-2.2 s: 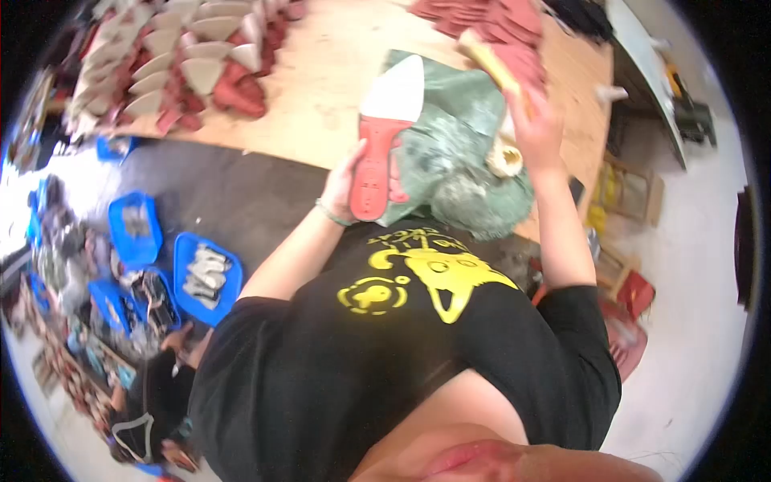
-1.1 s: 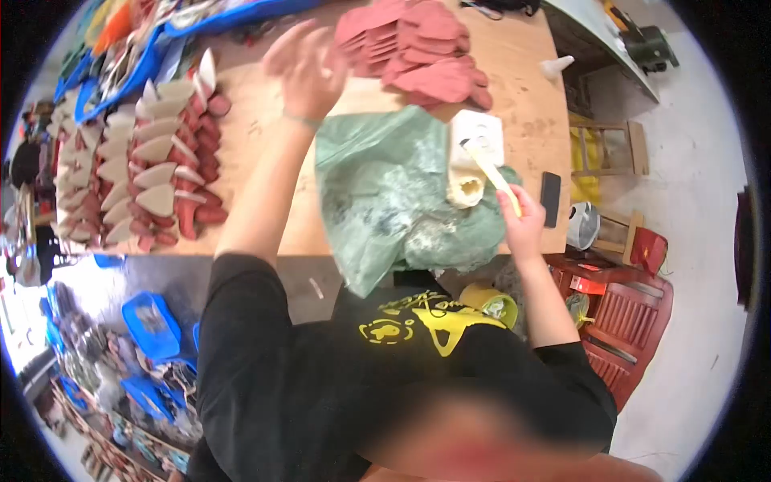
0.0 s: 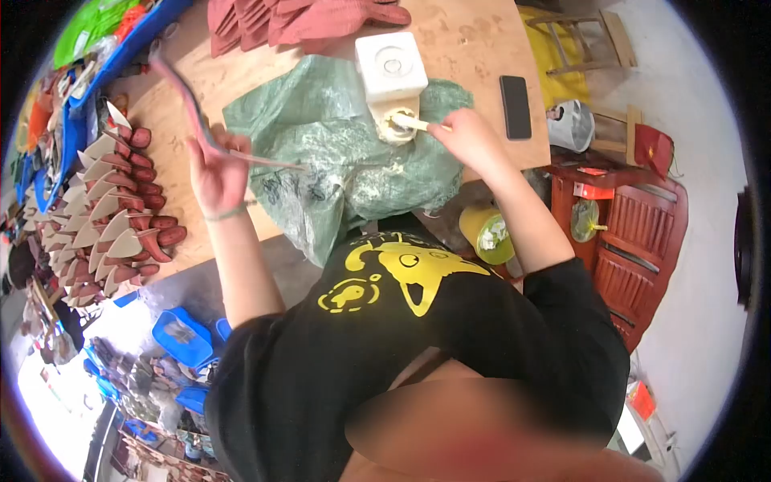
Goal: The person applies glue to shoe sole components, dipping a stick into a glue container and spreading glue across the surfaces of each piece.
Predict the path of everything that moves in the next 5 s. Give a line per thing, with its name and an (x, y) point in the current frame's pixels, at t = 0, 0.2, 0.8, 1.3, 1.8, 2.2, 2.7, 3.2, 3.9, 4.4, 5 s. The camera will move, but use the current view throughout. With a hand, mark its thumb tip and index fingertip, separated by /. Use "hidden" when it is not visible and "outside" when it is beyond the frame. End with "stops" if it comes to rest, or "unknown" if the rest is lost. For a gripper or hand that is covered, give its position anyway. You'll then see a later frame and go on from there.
yellow glue brush: (417, 123) (408, 126) (433, 146) (423, 132) (350, 163) (361, 147) (328, 166) (274, 179) (362, 118) (350, 124) (405, 114)
red insole with white toe: (211, 139) (232, 177) (309, 149) (299, 136) (278, 139) (268, 145) (261, 222) (267, 223) (163, 278) (152, 252) (155, 252)
left hand: (185, 145)/(205, 117) (220, 200)/(223, 159) (280, 143)/(289, 133) (264, 133)/(279, 119) (235, 156)/(244, 143) (224, 172)/(231, 159) (260, 241)/(259, 236) (266, 245)/(264, 238) (179, 293)/(167, 285) (167, 264)/(152, 255) (147, 263)/(130, 258)
right hand: (434, 132)/(449, 136) (419, 128)/(435, 130) (448, 160)/(457, 161) (442, 151)/(444, 142) (378, 178)/(384, 158) (402, 159)/(408, 145) (363, 184)/(370, 165) (296, 185)/(313, 158) (391, 138)/(409, 141) (375, 150)/(395, 159) (427, 136)/(439, 139)

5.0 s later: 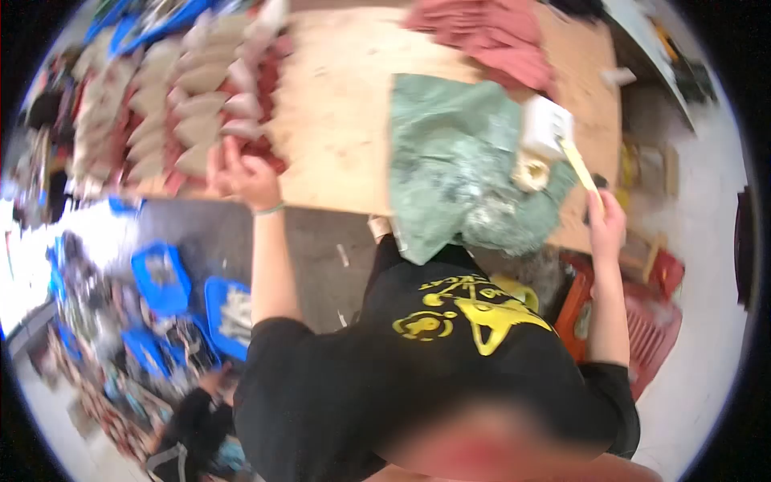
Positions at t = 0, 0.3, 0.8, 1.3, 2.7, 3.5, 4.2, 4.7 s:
yellow glue brush: (582, 171) (600, 190) (603, 212) (563, 193) (588, 206) (567, 219) (601, 182) (561, 180)
red insole with white toe: hidden hidden (546, 60) (463, 101) (517, 166) (513, 155) (496, 155) (507, 183)
left hand: (245, 157)/(233, 136) (525, 49)/(531, 37) (545, 82)/(556, 52) (433, 88)/(456, 82) (515, 150)/(515, 146) (481, 135)/(503, 131) (465, 145)/(480, 135) (491, 198)/(512, 188)
right hand: (593, 192)/(593, 198) (607, 207)/(604, 214) (608, 225)/(604, 234) (572, 203)/(570, 208) (597, 227)/(589, 225) (581, 237)/(579, 234) (617, 210)/(605, 205) (582, 206)/(575, 207)

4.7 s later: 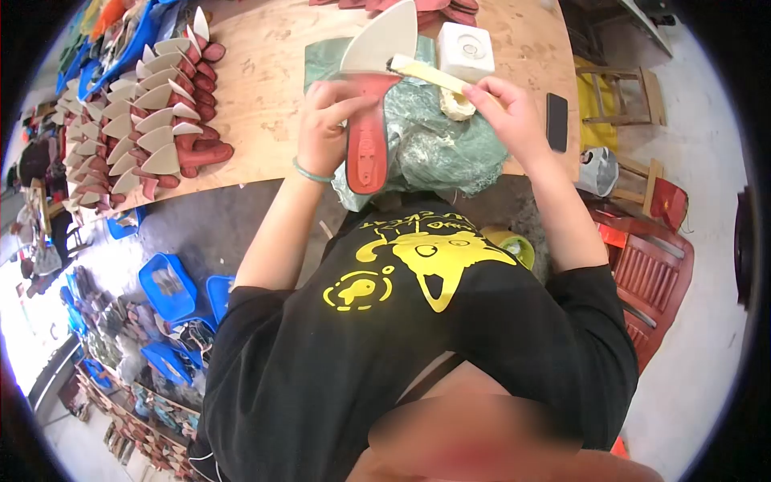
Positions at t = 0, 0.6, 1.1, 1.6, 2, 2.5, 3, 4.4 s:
yellow glue brush: (434, 76) (428, 58) (400, 69) (372, 26) (276, 106) (222, 132) (294, 118) (411, 135)
red insole with white toe: (371, 96) (371, 113) (360, 115) (325, 120) (253, 136) (207, 163) (201, 155) (198, 162)
left hand: (362, 117)/(373, 98) (371, 134)/(375, 115) (359, 139)/(362, 120) (312, 141)/(311, 129) (245, 159)/(236, 146) (197, 195)/(198, 190) (187, 177)/(183, 171) (244, 220)/(233, 193)
right hand: (468, 93)/(469, 102) (458, 72)/(463, 71) (427, 79)/(438, 83) (394, 39)/(411, 53) (265, 157)/(275, 143) (217, 182)/(226, 164) (284, 164)/(289, 148) (369, 173)/(391, 165)

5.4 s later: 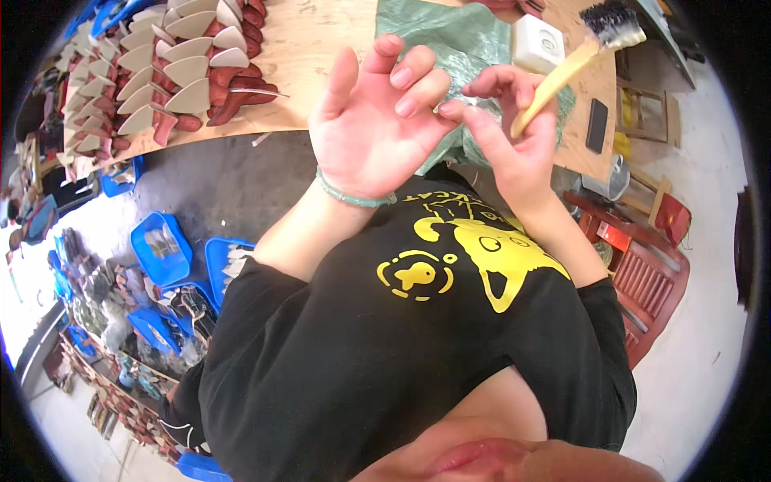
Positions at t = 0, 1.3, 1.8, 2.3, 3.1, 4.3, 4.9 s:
yellow glue brush: (564, 72) (584, 42) (535, 77) (525, 78) (523, 86) (576, 111) (571, 113)
left hand: (343, 54)/(390, 41) (373, 100)/(366, 91) (228, 102)/(219, 116) (228, 104)/(218, 106) (226, 108)/(224, 114) outside outside
right hand: (462, 116)/(511, 98) (575, 36)/(553, 42) (514, 87)/(508, 94) (495, 94)/(500, 103) (494, 102)/(499, 110) (588, 124)/(583, 134) (584, 132)/(577, 134)

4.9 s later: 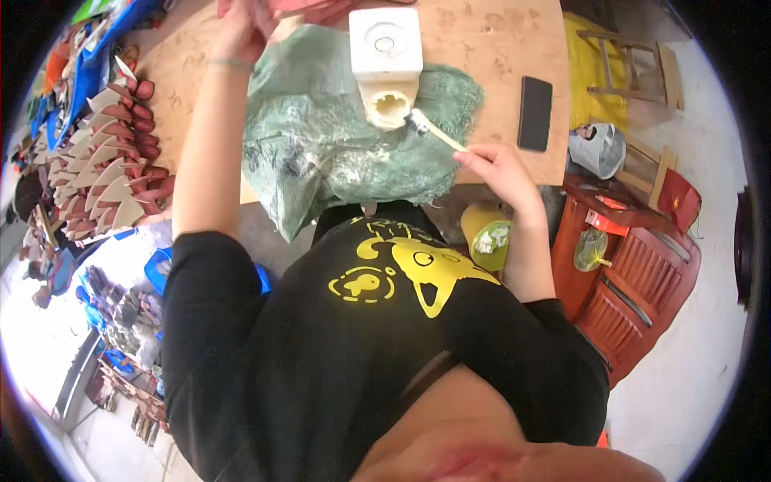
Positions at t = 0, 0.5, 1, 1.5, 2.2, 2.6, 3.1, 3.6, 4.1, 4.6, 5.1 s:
yellow glue brush: (440, 134) (397, 113) (398, 130) (411, 138) (352, 169) (414, 136) (405, 89) (311, 99) (272, 32) (226, 153) (336, 62)
red insole with white toe: (253, 10) (231, 166) (240, 181) (245, 177) (272, 170) (251, 155) (233, 164) (195, 194) (212, 206) (203, 188) (151, 65)
left hand: (240, 4)/outside (215, 167)/(210, 135) (223, 181)/(225, 165) (230, 176)/(235, 160) (240, 161)/(250, 155) (205, 161)/(210, 158) (186, 187)/(191, 181) (212, 205)/(202, 191) (221, 230)/(221, 215) (213, 212)/(212, 197) (153, 65)/(156, 61)
right hand: (458, 159)/(459, 158) (407, 128)/(420, 127) (413, 142)/(422, 143) (417, 153)/(422, 148) (371, 195)/(374, 168) (436, 164)/(437, 144) (424, 113)/(434, 90) (356, 140)/(362, 108) (298, 66)/(304, 36) (245, 158)/(247, 142) (348, 89)/(360, 71)

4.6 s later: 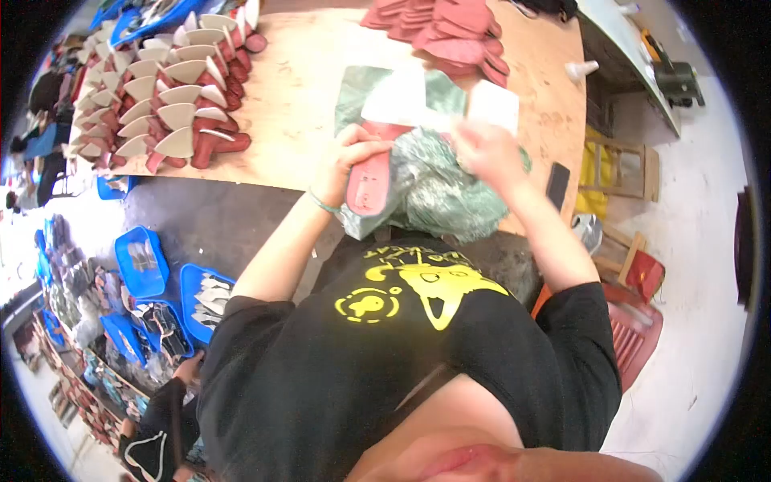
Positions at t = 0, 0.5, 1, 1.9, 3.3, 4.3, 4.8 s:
yellow glue brush: (431, 120) (494, 109) (498, 132) (506, 154) (487, 158) (508, 177) (499, 173)
red insole with white toe: (383, 135) (297, 21) (293, 8) (306, 8) stops
red insole with white toe: hidden hidden hidden (463, 14) (420, 99) (432, 131) (429, 122)
left hand: (374, 161)/(391, 146) (301, 21)/(300, 21) (303, 14)/(294, 6) (474, 0)/outside (407, 86)/(418, 85) (414, 108)/(424, 108) (398, 97)/(411, 96)
right hand: (454, 131)/(453, 123) (503, 128)/(506, 122) (505, 149)/(508, 143) (510, 170)/(512, 165) (495, 166)/(500, 174) (512, 191)/(515, 187) (505, 187)/(507, 182)

